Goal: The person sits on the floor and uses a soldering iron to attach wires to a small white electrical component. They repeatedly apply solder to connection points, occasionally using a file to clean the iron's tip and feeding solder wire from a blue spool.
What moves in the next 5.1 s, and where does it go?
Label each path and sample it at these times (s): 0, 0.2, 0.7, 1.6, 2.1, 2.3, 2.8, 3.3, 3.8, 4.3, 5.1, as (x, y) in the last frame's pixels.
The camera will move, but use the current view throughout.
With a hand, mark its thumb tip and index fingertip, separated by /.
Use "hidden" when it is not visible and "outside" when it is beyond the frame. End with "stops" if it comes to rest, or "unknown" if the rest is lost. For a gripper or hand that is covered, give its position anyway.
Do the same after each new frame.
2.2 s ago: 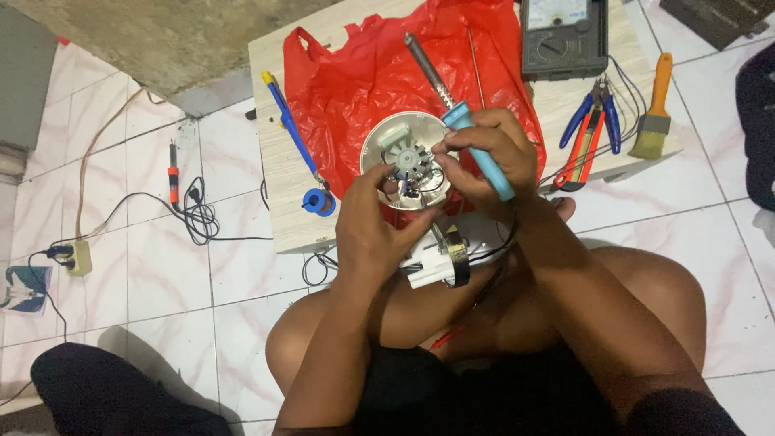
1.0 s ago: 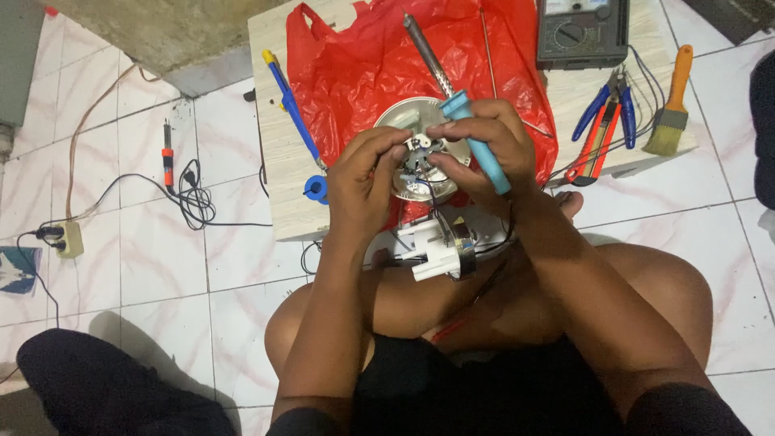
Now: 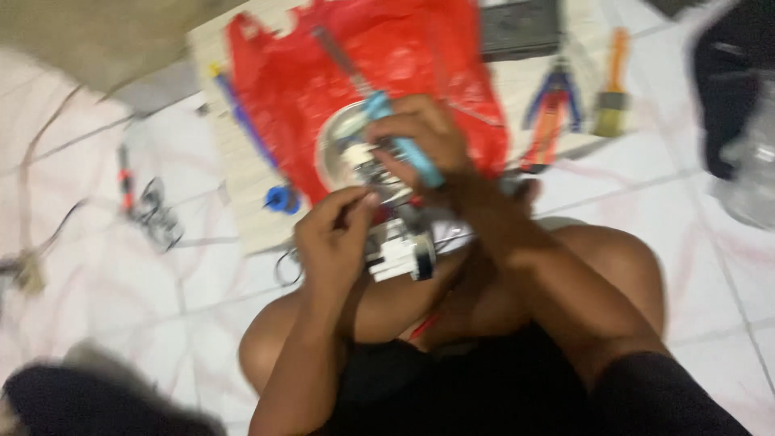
light blue soldering iron: (378, 108) (367, 112) (350, 114) (356, 88) (354, 84) (348, 93) (361, 97) (367, 107) (367, 108) (370, 104) (470, 180)
small white switch with wires: (358, 155) (346, 160) (330, 159) (333, 138) (339, 141) (330, 148) (339, 146) (335, 148) (334, 151) (337, 146) (323, 159)
left hand: (371, 201)/(367, 191) (361, 193)/(357, 182) (306, 212)/(306, 208) (302, 144)/(306, 135) (340, 165)/(335, 157) (336, 168)/(329, 169) (338, 157)/(338, 167) (336, 162)/(329, 162) (328, 160)/(321, 167) (332, 160)/(326, 176) (329, 178)/(320, 180)
right hand: (372, 153)/(369, 132) (362, 152)/(358, 135) (351, 152)/(345, 135) (349, 136)/(355, 106) (354, 133)/(354, 97) (355, 137)/(348, 108) (356, 140)/(359, 111) (360, 153)/(366, 125) (360, 148)/(364, 123) (363, 150)/(370, 122) (476, 202)/(497, 175)

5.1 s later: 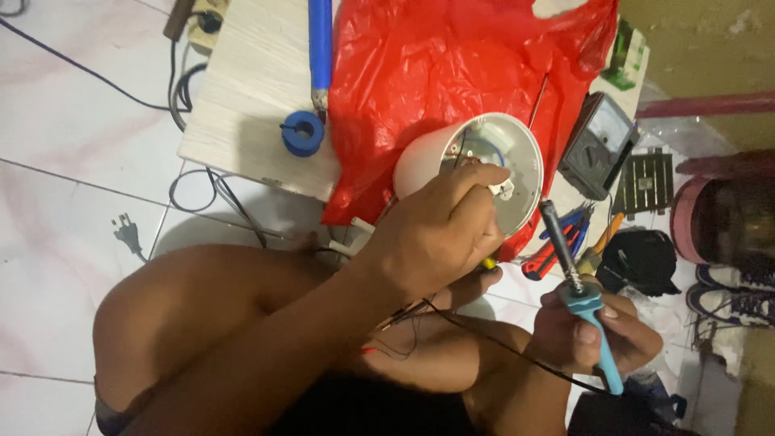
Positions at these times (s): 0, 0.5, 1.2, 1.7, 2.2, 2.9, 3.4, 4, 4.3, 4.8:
light blue soldering iron: (581, 298) (553, 296) (547, 298) (549, 298) (546, 298) (546, 299) (545, 300) (545, 299) (545, 298) (555, 297)
left hand: (479, 206)/(482, 208) (489, 225)/(487, 200) (476, 208)/(486, 200) (483, 221)/(482, 206) (479, 216)/(483, 202) (481, 206)/(480, 205) (481, 206)/(478, 208) (480, 202)/(478, 205) (479, 206)/(477, 206) (486, 251)/(477, 221)
right hand: (590, 328)/(610, 312) (562, 325)/(578, 315) (552, 324)/(561, 314) (554, 324)/(562, 314) (551, 325)/(563, 314) (552, 323)/(559, 315) (550, 327)/(556, 317) (552, 321)/(558, 314) (552, 323)/(558, 313) (561, 323)/(572, 311)

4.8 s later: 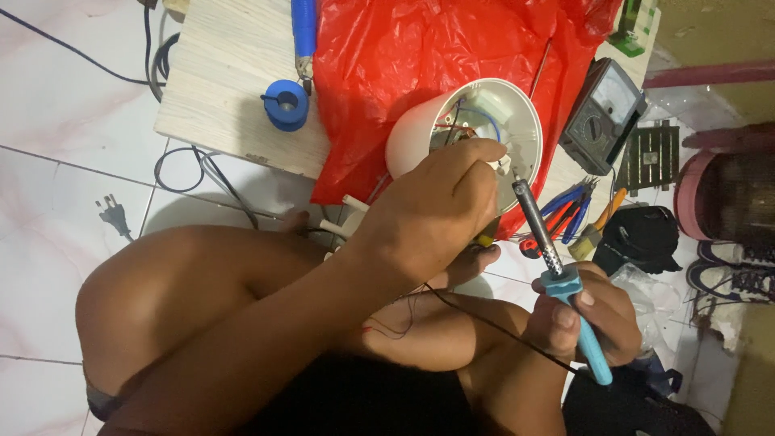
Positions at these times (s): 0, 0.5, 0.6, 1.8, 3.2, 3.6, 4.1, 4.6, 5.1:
light blue soldering iron: (562, 282) (607, 185) (583, 147) (540, 156) (550, 155) (554, 152) (563, 150) (565, 242) (531, 263)
small white switch with wires: (500, 165) (500, 162) (506, 168) (494, 157) (502, 164) (503, 170) (504, 170) (485, 165) (482, 173)
left hand: (491, 235)/(481, 203) (487, 221)/(477, 203) (497, 181)/(492, 184) (468, 186)/(473, 175) (481, 181)/(475, 182) (488, 185)/(486, 184) (481, 180)/(479, 181) (473, 185)/(476, 180) (467, 189)/(471, 187)
right hand: (567, 309)/(580, 297) (558, 209)/(585, 215) (509, 192)/(561, 179) (506, 177)/(523, 183) (523, 179)/(537, 181) (521, 178)/(536, 174) (529, 174)/(548, 175) (579, 258)/(585, 249) (551, 278)/(537, 266)

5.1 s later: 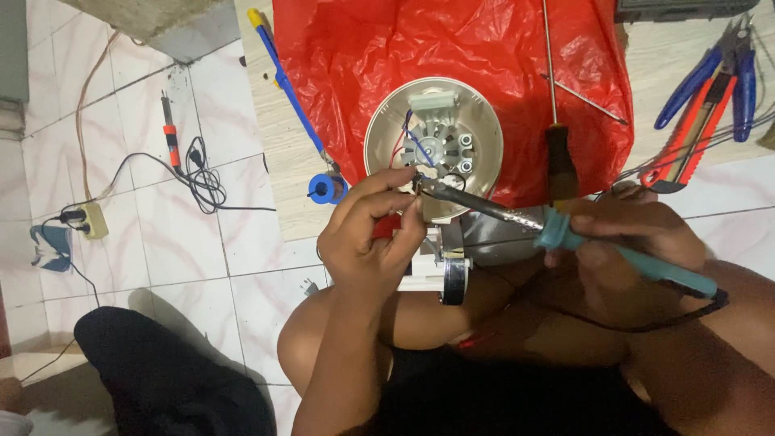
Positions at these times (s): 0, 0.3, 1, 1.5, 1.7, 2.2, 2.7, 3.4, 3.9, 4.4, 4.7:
light blue soldering iron: (557, 230) (550, 228) (548, 226) (547, 220) (549, 219) (572, 212) (589, 204) (612, 199) (619, 201) (626, 184) (625, 154)
left hand: (414, 200)/(408, 201) (411, 200)/(407, 200) (416, 198)/(407, 198) (419, 194)/(406, 206) (420, 195)/(408, 205) (417, 192)/(410, 207) (418, 193)/(410, 206) (397, 189)/(391, 197) (393, 190)/(384, 200) (407, 195)/(393, 205) (414, 191)/(400, 200)
right hand: (590, 240)/(575, 229) (580, 238)/(571, 227) (570, 230)/(570, 219) (570, 231)/(563, 213) (574, 237)/(568, 213) (599, 224)/(590, 206) (618, 195)/(584, 218) (641, 187)/(601, 224) (648, 191)/(604, 232) (653, 177)/(606, 210) (632, 191)/(632, 190)

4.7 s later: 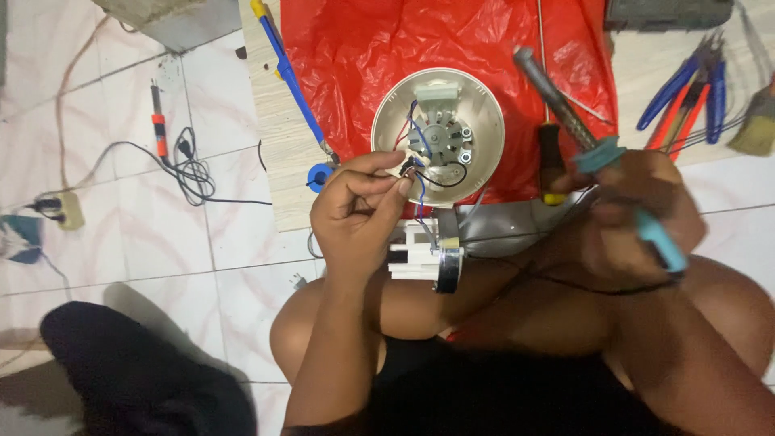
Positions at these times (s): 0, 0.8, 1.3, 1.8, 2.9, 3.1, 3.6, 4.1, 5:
light blue soldering iron: (599, 157) (500, 106) (503, 106) (522, 109) (524, 108) (512, 111) (501, 113) (507, 117) (494, 113)
small white switch with wires: (409, 166) (416, 158) (418, 160) (429, 158) (433, 167) (429, 167) (422, 168) (424, 171) (414, 165)
left hand: (405, 185)/(391, 193) (421, 178)/(410, 177) (412, 177)/(400, 134) (418, 179)/(406, 146) (430, 187)/(421, 157) (433, 186)/(425, 156) (427, 188)/(418, 157) (432, 191)/(416, 161) (428, 188)/(425, 148)
right hand: (605, 191)/(605, 191) (453, 153)/(487, 136) (455, 157)/(496, 142) (466, 161)/(510, 144) (467, 162)/(517, 140) (463, 157)/(501, 152) (460, 155)/(495, 152) (464, 158)/(500, 153) (448, 165)/(490, 156)

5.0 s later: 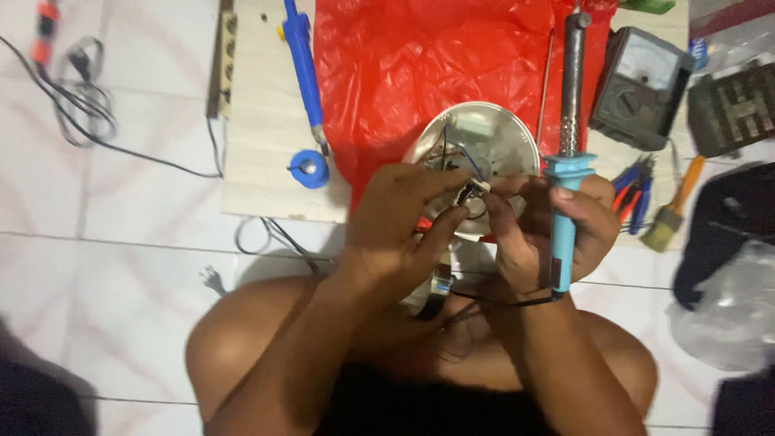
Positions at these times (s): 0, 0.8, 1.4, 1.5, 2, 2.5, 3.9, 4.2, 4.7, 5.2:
light blue soldering iron: (568, 166) (558, 154) (565, 173) (574, 176) (622, 190) (613, 238) (461, 100) (464, 111) (475, 124) (476, 124)
small white switch with wires: (472, 190) (493, 186) (499, 196) (503, 199) (490, 209) (497, 219) (463, 157) (457, 153) (464, 148) (469, 149)
left hand: (467, 214)/(470, 175) (460, 202)/(445, 172) (495, 220)/(478, 183) (499, 226)/(485, 187) (502, 216)/(496, 190) (545, 311)/(548, 271) (481, 168)/(452, 134) stops
right hand: (495, 199)/(559, 203) (511, 186)/(544, 174) (507, 195)/(550, 200) (508, 198)/(558, 206) (564, 220)/(607, 224) (572, 268)/(596, 259) (588, 130)/(581, 116) (518, 142)/(516, 135) (508, 149)/(507, 147) (512, 150)/(510, 149)

